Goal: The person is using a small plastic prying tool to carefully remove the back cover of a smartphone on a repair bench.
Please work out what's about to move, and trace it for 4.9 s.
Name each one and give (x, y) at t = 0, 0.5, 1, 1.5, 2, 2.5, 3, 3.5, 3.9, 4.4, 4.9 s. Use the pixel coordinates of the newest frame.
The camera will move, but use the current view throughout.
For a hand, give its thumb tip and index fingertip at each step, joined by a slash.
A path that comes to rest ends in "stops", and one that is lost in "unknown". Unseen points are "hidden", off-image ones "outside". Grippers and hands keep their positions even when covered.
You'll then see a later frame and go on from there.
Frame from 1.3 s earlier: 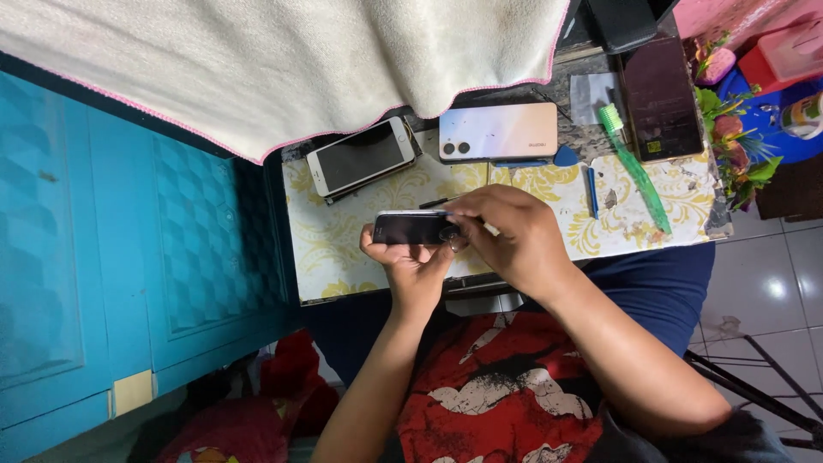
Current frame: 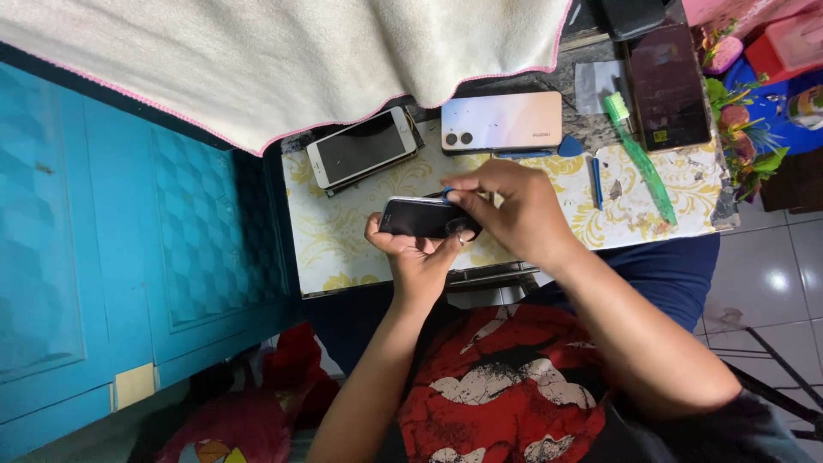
black smartphone: (428, 219) (430, 218) (431, 214) (422, 204) (422, 199) (410, 197) (413, 198) (411, 207) (407, 209) (433, 201) (421, 213)
blue plastic prying pick: (446, 194) (443, 195) (493, 186) (511, 170) stops
small clear suction cup: (458, 229) (459, 230) (456, 224) (449, 221) (441, 218) (433, 215) (443, 189) (429, 165) (425, 161) (465, 189) (454, 213)
left hand: (464, 234)/(395, 216) (467, 236)/(397, 215) (468, 232)/(401, 215) (443, 218)/(379, 207) (414, 205)/(405, 194) (342, 194)/(398, 139) (350, 178)/(372, 140) (354, 176)/(385, 151) (354, 172)/(388, 152) (380, 179)/(395, 159) (365, 221)/(396, 165)
right hand: (453, 195)/(443, 186) (450, 194)/(446, 185) (498, 178)/(492, 170) (450, 229)/(450, 221) (458, 207)/(445, 220) (462, 204)/(438, 210) (478, 188)/(439, 175) (484, 156)/(428, 141) (484, 149)/(423, 136) (444, 213)/(451, 158) (435, 238)/(419, 198)

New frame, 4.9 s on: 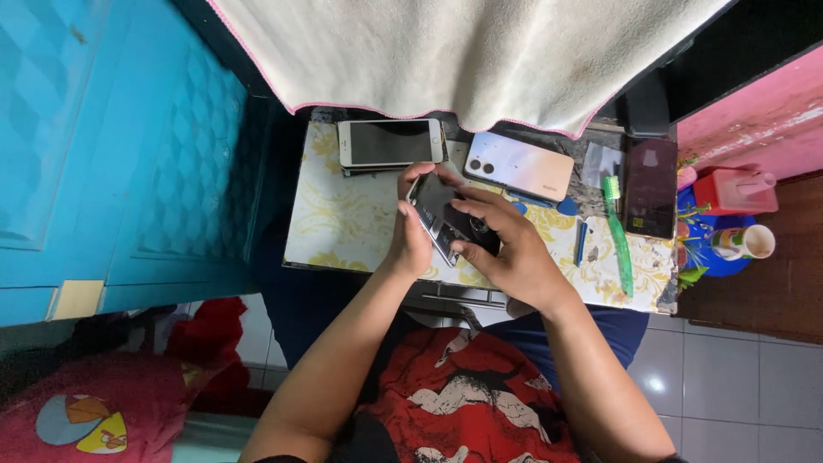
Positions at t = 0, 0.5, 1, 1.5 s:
black smartphone: (446, 216) (470, 211) (459, 226) (456, 223)
small clear suction cup: (477, 225) (498, 210) (485, 224) (473, 215)
left hand: (393, 205)/(432, 166) (435, 203)/(435, 159) (427, 250)/(437, 201) (431, 256)/(432, 194)
right hand: (454, 242)/(453, 201) (478, 236)/(469, 190) (484, 252)/(459, 206) (473, 244)/(445, 188)

